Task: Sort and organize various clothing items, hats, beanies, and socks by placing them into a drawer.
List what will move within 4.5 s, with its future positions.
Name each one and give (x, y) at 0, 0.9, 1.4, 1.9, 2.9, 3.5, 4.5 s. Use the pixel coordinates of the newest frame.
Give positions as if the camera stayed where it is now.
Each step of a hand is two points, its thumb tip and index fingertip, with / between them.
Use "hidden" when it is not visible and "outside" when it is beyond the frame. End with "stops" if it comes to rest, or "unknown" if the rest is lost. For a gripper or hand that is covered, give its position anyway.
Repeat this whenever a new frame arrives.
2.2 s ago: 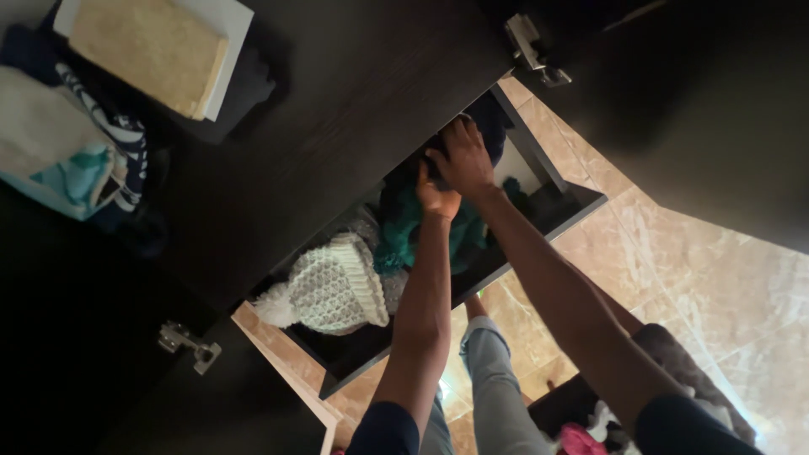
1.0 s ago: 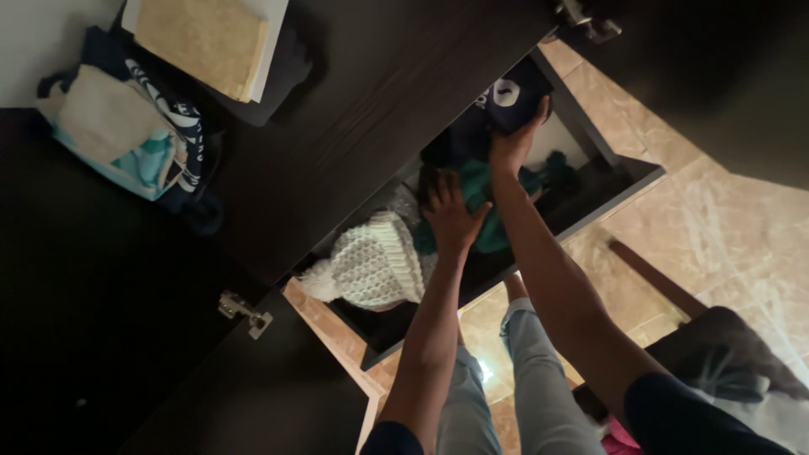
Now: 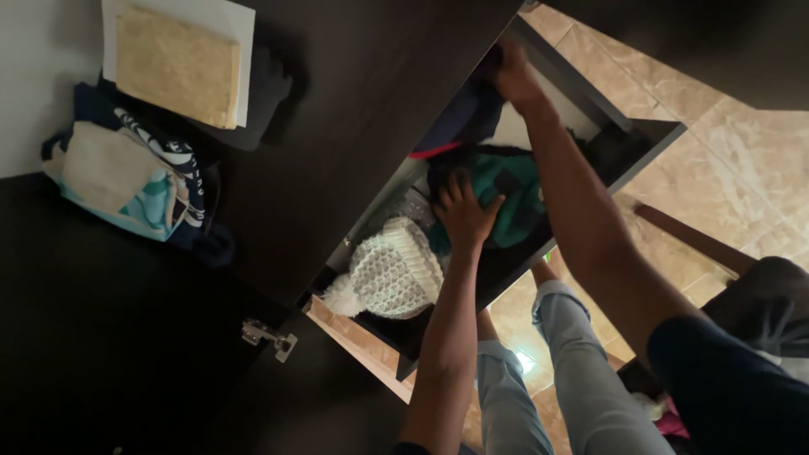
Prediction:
green and black beanie: (503, 196) (483, 206) stops
white knit pom-pom beanie: (392, 270) (392, 270) (392, 270) (394, 257) (368, 244) stops
left hand: (503, 199)/(463, 173) (504, 202)/(465, 175) (500, 283)/(488, 254) (479, 353)/(472, 325) outside outside (676, 444)/(673, 420)
right hand: (486, 68)/(478, 39) (498, 136)/(522, 100) (509, 230)/(519, 205) (596, 403)/(603, 377) outside outside outside

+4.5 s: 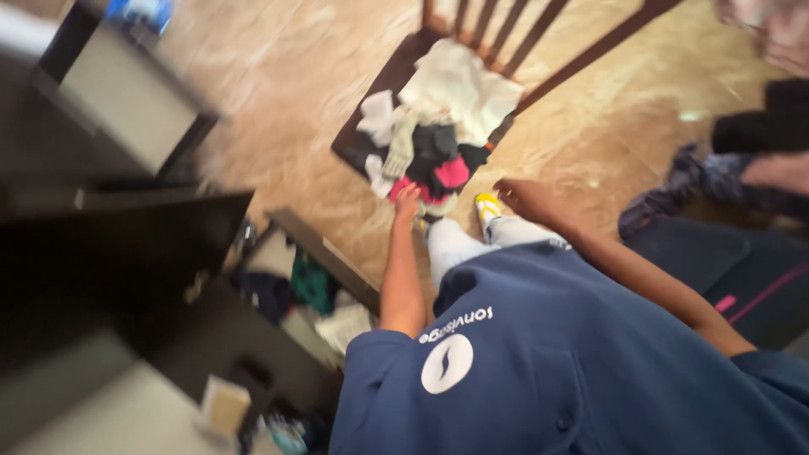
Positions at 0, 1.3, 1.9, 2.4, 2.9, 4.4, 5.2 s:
grey wool mittens: (401, 142) (473, 178) (465, 195) (459, 198) (460, 191) (472, 155) (452, 158)
left hand: (419, 188)/(416, 182) (401, 181)/(408, 181) (440, 179)/(439, 185) (423, 198)/(418, 205) (416, 178)/(411, 175) (445, 204)/(434, 176) (366, 213)/(360, 209)
right hand: (500, 194)/(496, 187) (458, 175)/(466, 170) (456, 195)/(457, 190) (447, 198)/(448, 192) (461, 190)/(462, 182) (439, 165)/(448, 145) (420, 173)/(413, 159)

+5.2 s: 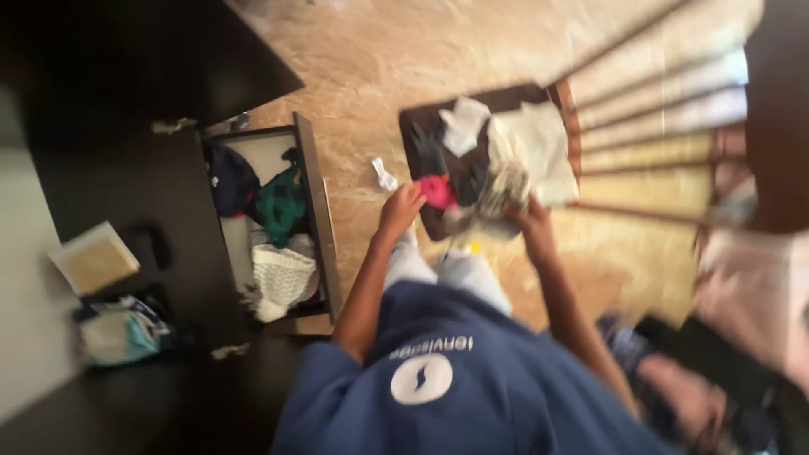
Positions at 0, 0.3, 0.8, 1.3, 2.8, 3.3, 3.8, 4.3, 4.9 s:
grey wool mittens: (499, 202) (416, 178) (377, 140) (379, 130) (554, 240) (596, 266) (715, 233) (760, 194) (804, 210)
small white sock: (383, 174) (383, 174) (381, 178) (377, 175) (514, 171) stops
black glove: (429, 147) (429, 147) (429, 147) (429, 147) (432, 152) (464, 160) (507, 243) (714, 226) (695, 188)
left hand: (423, 196)/(418, 188) (388, 193)/(385, 196) (399, 186)/(386, 178) (392, 179)/(379, 177) (433, 167)/(440, 158) (448, 152)/(447, 152) (507, 208)/(503, 219) (702, 212)/(700, 190) (667, 197)/(662, 195)
right hand: (510, 207)/(509, 191) (429, 177)/(422, 155) (386, 137)/(376, 121) (388, 132)/(382, 118) (572, 249)/(580, 236) (622, 273)/(630, 253) (769, 255)/(805, 241) outside outside

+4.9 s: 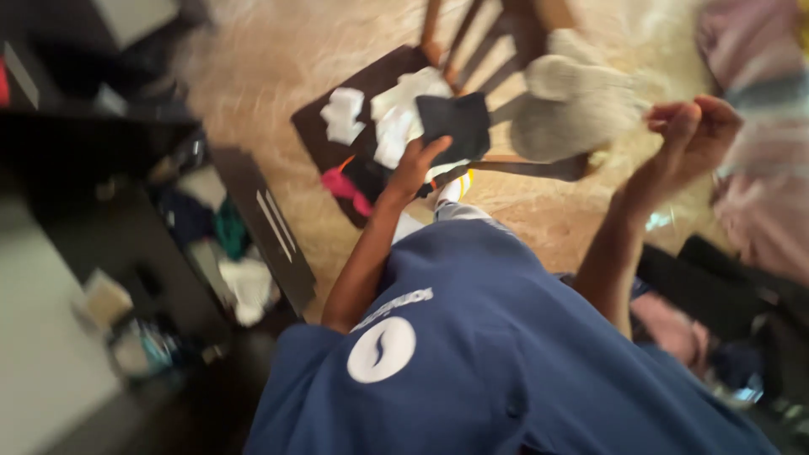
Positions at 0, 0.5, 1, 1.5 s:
black glove: (455, 126) (423, 175) (393, 166) (419, 172)
dark grey glove: (376, 168) (376, 168) (408, 185) (380, 167)
left hand: (447, 140)/(455, 136) (407, 174)/(415, 170) (412, 176)/(405, 173) (378, 175)/(368, 173)
right hand: (680, 107)/(691, 104) (435, 168)/(434, 159) (421, 174)/(423, 168) (445, 173)/(449, 171)

